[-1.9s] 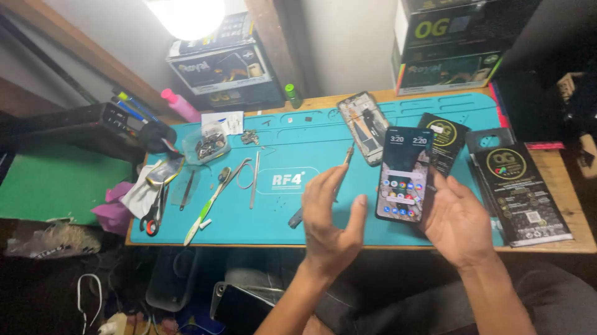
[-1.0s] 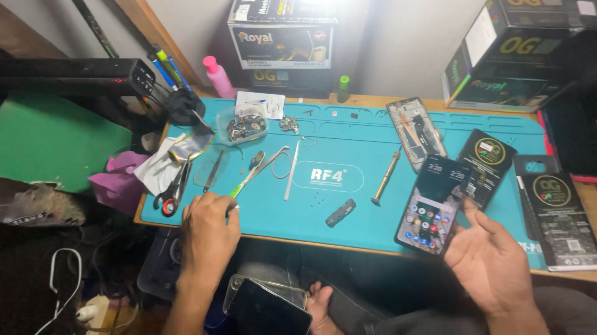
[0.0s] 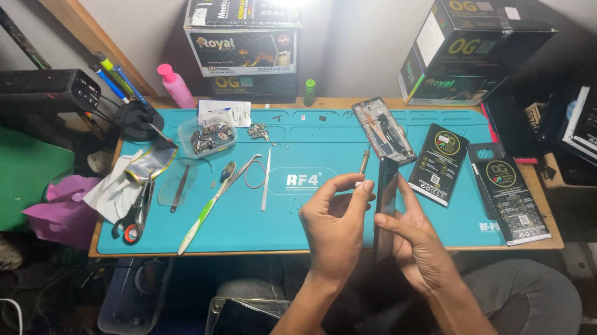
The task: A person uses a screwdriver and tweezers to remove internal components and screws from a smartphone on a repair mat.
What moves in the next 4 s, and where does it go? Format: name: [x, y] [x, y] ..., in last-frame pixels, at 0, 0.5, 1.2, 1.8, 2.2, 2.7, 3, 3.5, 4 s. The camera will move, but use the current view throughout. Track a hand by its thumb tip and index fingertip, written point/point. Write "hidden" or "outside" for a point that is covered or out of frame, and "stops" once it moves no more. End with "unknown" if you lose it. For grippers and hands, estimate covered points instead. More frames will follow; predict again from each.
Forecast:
black smartphone with app icons on screen: [385, 208] [388, 205] [388, 200] [375, 200] [358, 203] [361, 202] [362, 201] [387, 199] [459, 182]
white-handled SIM ejector pin: [362, 184] [367, 183] [363, 181] [241, 202] [236, 197] stops
black SIM tray: hidden hidden hidden hidden hidden [333, 186] [336, 185] [306, 172] [319, 173]
left hand: [369, 189]/[366, 179] [373, 186]/[370, 176] [366, 187]/[364, 176] [247, 209]/[243, 194] [323, 195]/[329, 192] [327, 195]/[330, 194] [329, 188]/[334, 186] [301, 182]/[302, 171] [316, 179]/[319, 172]
right hand: [380, 224]/[388, 172] [380, 221]/[396, 169] [374, 222]/[403, 160] [356, 225]/[386, 161] [341, 235]/[371, 161] [342, 227]/[374, 159] [345, 226]/[375, 160] [370, 218]/[400, 161] [439, 191]/[480, 153]

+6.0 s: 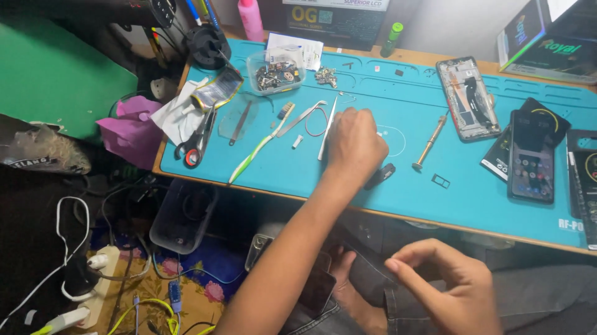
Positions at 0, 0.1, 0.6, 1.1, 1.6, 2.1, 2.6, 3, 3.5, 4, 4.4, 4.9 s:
blue-edged smartphone with purple lock screen: [317, 287] [317, 287] [290, 274] [279, 270] [370, 240] [399, 242] [419, 217] [407, 193] [406, 187] [407, 183] [427, 177] [407, 177]
white-handled SIM ejector pin: [298, 141] [298, 141] [298, 141] [298, 141] [298, 141] [298, 141] [300, 138] [373, 162] [370, 159] [372, 159] [345, 166] hidden
left hand: [368, 133]/[368, 133] [368, 134]/[369, 135] [278, 144]/[283, 135] [243, 174]/[247, 162] [258, 217]/[258, 205] [307, 211]/[308, 202] [305, 141]/[299, 136] [379, 169]/[379, 162] [380, 164]/[379, 159] [380, 164]/[379, 157] [348, 172]/[348, 162] [371, 161]/[376, 162]
right hand: [396, 273]/[399, 268] [398, 261]/[396, 253] [319, 289]/[321, 252] [289, 303]/[286, 247] [365, 260]/[362, 213] [396, 254]/[387, 212] [405, 235]/[420, 184] [390, 211]/[412, 160] [386, 206]/[414, 154] [385, 205]/[425, 140] [398, 196]/[443, 136] [382, 201]/[426, 137]

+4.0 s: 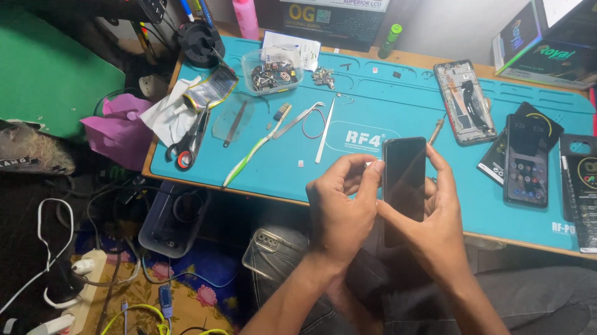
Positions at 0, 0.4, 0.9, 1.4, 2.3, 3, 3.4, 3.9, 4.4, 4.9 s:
blue-edged smartphone with purple lock screen: [404, 189] [424, 183] [404, 183] [405, 181] [403, 183] [404, 183] [400, 182] stops
white-handled SIM ejector pin: [369, 165] [341, 171] hidden hidden [328, 182] [328, 182] hidden hidden hidden hidden
SIM tray with red card: hidden hidden hidden hidden [368, 159] [366, 159] [362, 160] [359, 161] [359, 166] [357, 166]
left hand: [378, 170]/[377, 163] [344, 176]/[345, 167] [368, 166]/[373, 167] [371, 161]/[371, 151] [280, 158]/[284, 147] [315, 166]/[319, 153] [341, 164]/[345, 156] [351, 164]/[353, 160] stops
right hand: [381, 211]/[422, 145] [395, 202]/[441, 141] [378, 207]/[424, 142] [379, 206]/[423, 140] [378, 208]/[420, 143] [378, 209]/[417, 143] [375, 207]/[415, 142] [372, 208]/[409, 142] stops

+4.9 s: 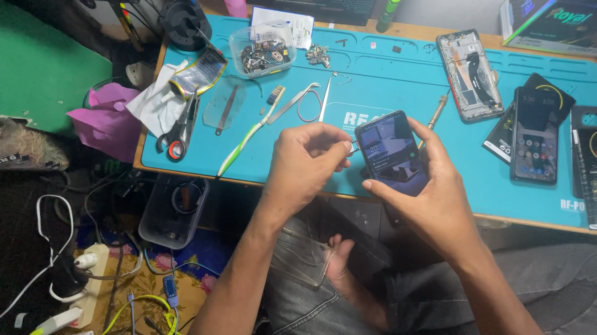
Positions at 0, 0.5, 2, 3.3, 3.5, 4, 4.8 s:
blue-edged smartphone with purple lock screen: [395, 164] [393, 163] [391, 164] [404, 149] [408, 148] [398, 153] [394, 157]
SIM tray with red card: [354, 148] [353, 149] [352, 147] [378, 152] [383, 153] [379, 161] [378, 160]
left hand: [346, 150]/[349, 146] [348, 149]/[350, 145] [348, 152]/[347, 146] [368, 162]/[367, 153] [372, 160]/[371, 154] [375, 161]/[376, 154] [370, 161]/[374, 160]
right hand: [371, 190]/[405, 121] [369, 191]/[404, 121] [369, 190]/[404, 121] [385, 163]/[386, 162] [388, 163]/[389, 161] [377, 173]/[378, 170] [376, 175]/[376, 172]

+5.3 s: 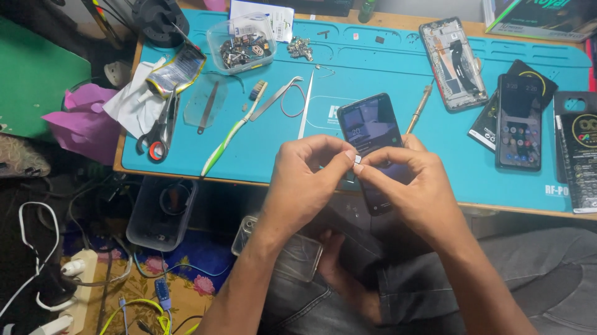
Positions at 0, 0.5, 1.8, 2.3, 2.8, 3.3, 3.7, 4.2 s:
blue-edged smartphone with purple lock screen: [375, 152] [374, 151] [385, 144] [388, 156] [379, 154] [374, 158] [317, 159] [195, 223]
clear phone case: [280, 248] [280, 248] [280, 248] [280, 248] [280, 248] [280, 248] [280, 248] [255, 241]
SIM tray with red card: [357, 160] [358, 163] [357, 140] [343, 136] [341, 140] hidden hidden hidden
small white SIM card: [357, 159] hidden [360, 136] [346, 133] hidden hidden hidden hidden
left hand: [351, 157]/[356, 158] [354, 162]/[357, 163] [348, 152]/[351, 148] [330, 142]/[335, 139] [335, 142]/[338, 139] [339, 145]/[344, 132] [332, 195]/[308, 142] [225, 245]/[190, 203]
right hand: [358, 173]/[359, 170] [360, 173]/[360, 169] [364, 164]/[376, 156] [366, 183]/[402, 109] [360, 190]/[389, 109] [360, 195]/[380, 110] [369, 173]/[353, 120] [274, 243]/[265, 217]

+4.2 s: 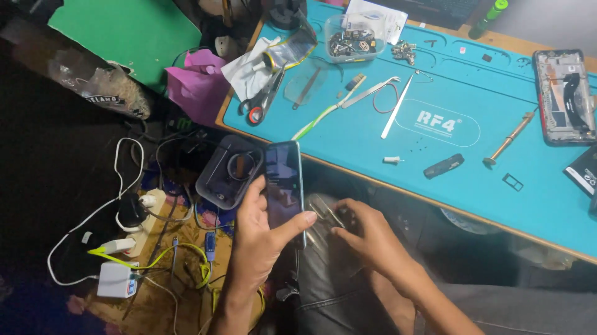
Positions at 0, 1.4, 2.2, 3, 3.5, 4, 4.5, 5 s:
blue-edged smartphone with purple lock screen: [285, 193] [402, 182] [355, 182] [255, 224] [252, 221] [268, 227] stops
clear phone case: [326, 226] [407, 181] [355, 182] [254, 225] [252, 221] [268, 227] stops
left hand: [308, 219]/[282, 174] [358, 210]/[358, 202] [365, 234]/[311, 171] [267, 239]/[241, 228] [260, 224]/[243, 214] [529, 268]/[551, 264] outside [460, 219]/[462, 207]
right hand: [339, 234]/[335, 208] [469, 162]/[428, 159] [415, 163]/[368, 143] [404, 217]/[408, 202] [407, 232]/[391, 222] outside outside outside

